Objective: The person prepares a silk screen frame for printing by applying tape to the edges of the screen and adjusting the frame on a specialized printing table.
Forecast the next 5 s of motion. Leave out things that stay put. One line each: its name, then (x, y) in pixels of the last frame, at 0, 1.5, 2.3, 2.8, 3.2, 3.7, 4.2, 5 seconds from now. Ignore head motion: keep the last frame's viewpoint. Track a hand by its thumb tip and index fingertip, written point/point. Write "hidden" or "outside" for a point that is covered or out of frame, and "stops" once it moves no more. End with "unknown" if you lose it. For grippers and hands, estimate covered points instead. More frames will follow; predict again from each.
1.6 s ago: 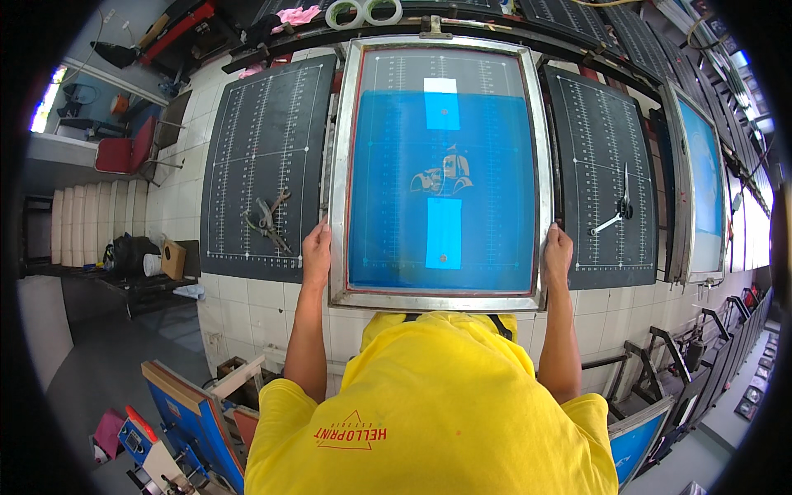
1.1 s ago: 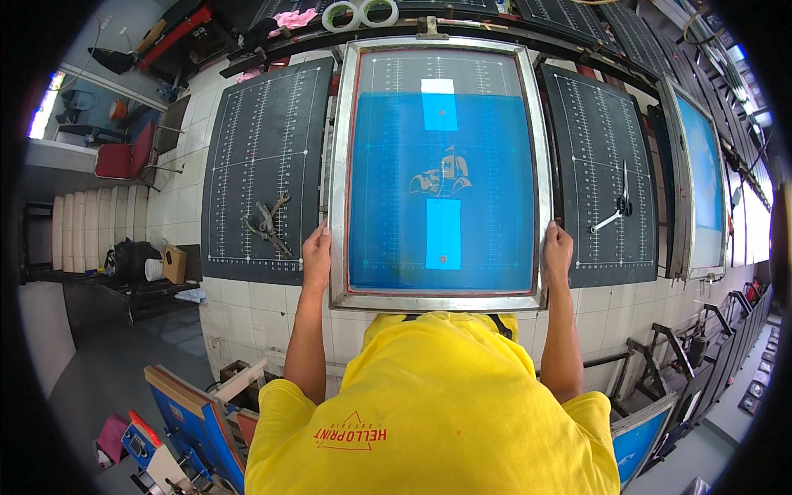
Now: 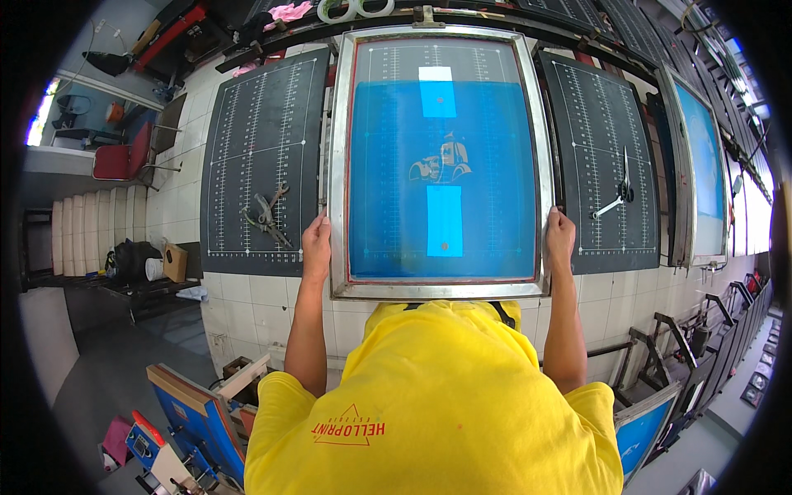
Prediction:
aluminium silk screen frame with blue scooter stencil: (441, 165) (441, 163) (439, 164) (436, 162) (436, 160) (441, 146) (441, 144) (440, 127)
left hand: (327, 219)/(331, 208) (326, 218)/(328, 208) (324, 221)/(323, 208) (332, 219)/(327, 207) (347, 147)/(342, 138) (424, 53)/(417, 33) (430, 53)/(421, 36) (424, 49)/(420, 39)
right hand: (555, 208)/(552, 226) (555, 207)/(551, 226) (547, 207)/(540, 212) (540, 211)/(533, 215) (542, 214)/(536, 222) (548, 224)/(542, 229) (554, 224)/(554, 228) (439, 32)/(437, 24)

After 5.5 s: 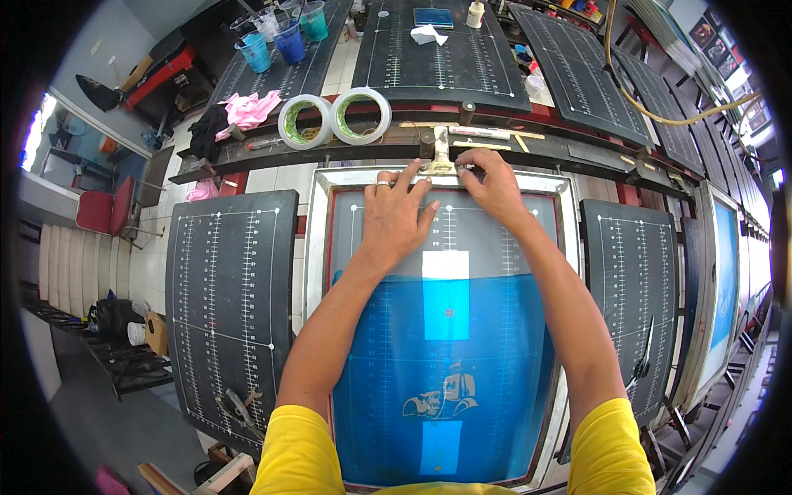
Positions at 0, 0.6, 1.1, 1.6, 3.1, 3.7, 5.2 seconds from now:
right hand: (464, 173)/(462, 162) (461, 169)/(466, 165) (460, 169)/(466, 164) (461, 170)/(465, 163) (460, 169)/(465, 164) (426, 172)/(426, 164) (438, 176)/(435, 161)

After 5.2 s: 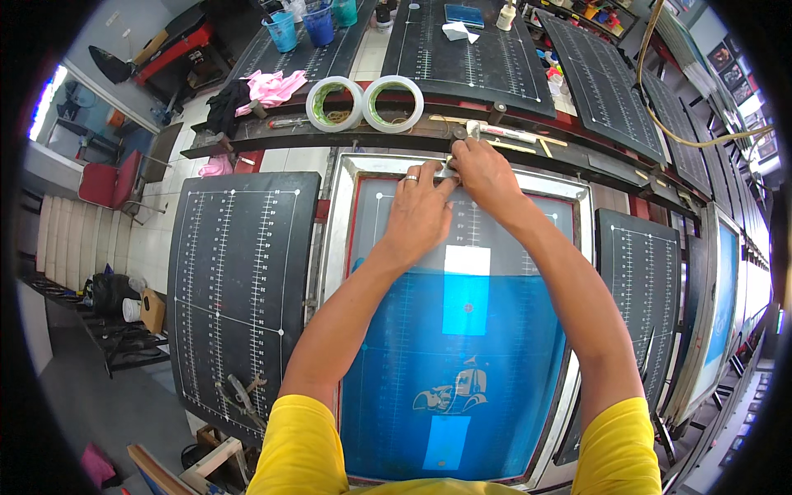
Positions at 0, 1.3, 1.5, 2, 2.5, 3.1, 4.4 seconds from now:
silver wrench: (625, 394) (625, 394) (625, 394) (625, 394) (611, 403) (646, 352) (588, 178)
right hand: (463, 172)/(461, 156) (448, 167)/(452, 154) (442, 166)/(446, 153) (445, 181)/(457, 173) (623, 385)/(626, 398) (636, 354)/(636, 356) (586, 181)/(592, 184)

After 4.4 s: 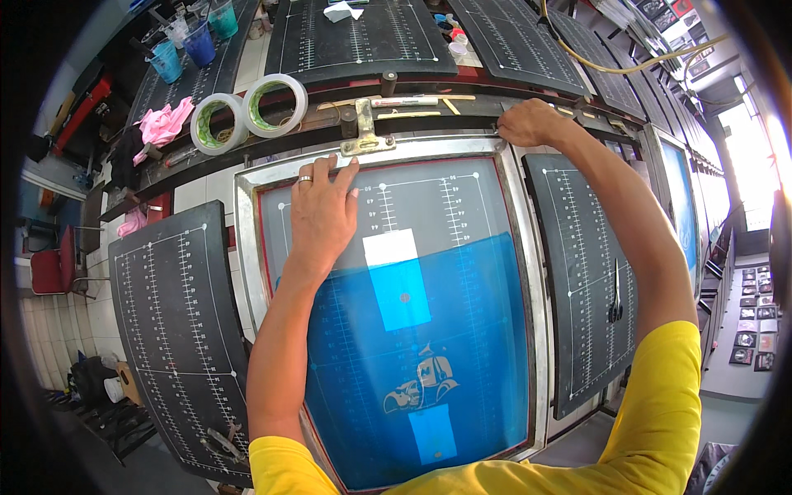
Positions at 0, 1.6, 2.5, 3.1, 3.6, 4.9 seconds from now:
right hand: (506, 130)/(514, 131) (493, 131)/(508, 131) (501, 123)/(509, 140) (496, 130)/(495, 140) (508, 127)/(509, 133) (505, 111)/(506, 110)

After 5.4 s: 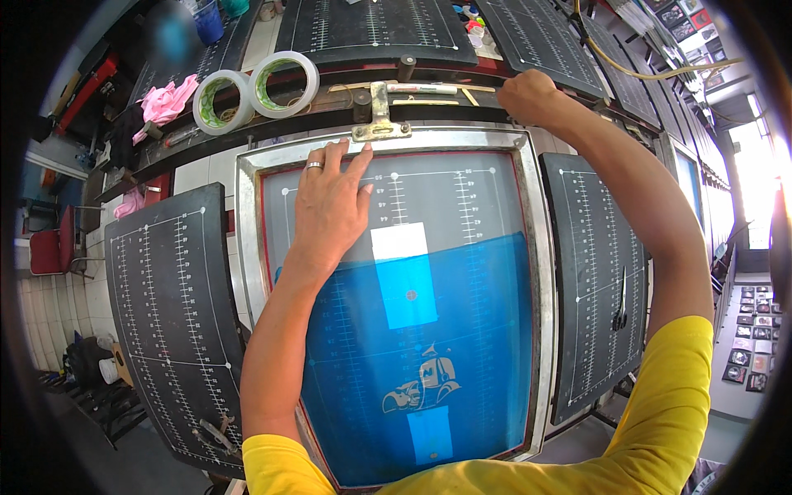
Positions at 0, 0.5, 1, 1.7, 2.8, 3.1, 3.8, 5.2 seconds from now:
right hand: (518, 107)/(517, 104) (535, 116)/(532, 112) (524, 122)/(537, 121) (532, 114)/(538, 113) (516, 111)/(515, 106) (532, 122)/(541, 115) (533, 120)/(547, 112) (499, 107)/(496, 102)

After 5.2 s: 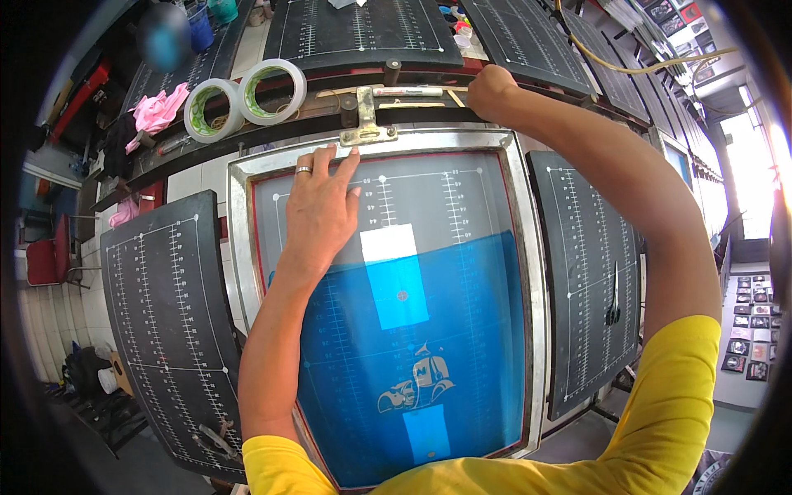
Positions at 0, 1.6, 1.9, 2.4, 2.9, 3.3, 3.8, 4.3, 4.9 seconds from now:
silver wrench: hidden (521, 122) (536, 107) (519, 116) (507, 114) (512, 116) (520, 118) (515, 113) (509, 114)
right hand: (490, 108)/(487, 103) (514, 126)/(529, 127) (536, 114)/(543, 113) (540, 116)/(539, 115) (516, 106)/(521, 106) (524, 111)/(530, 109) (525, 123)/(538, 125) (528, 110)/(537, 109) (522, 107)/(527, 108)

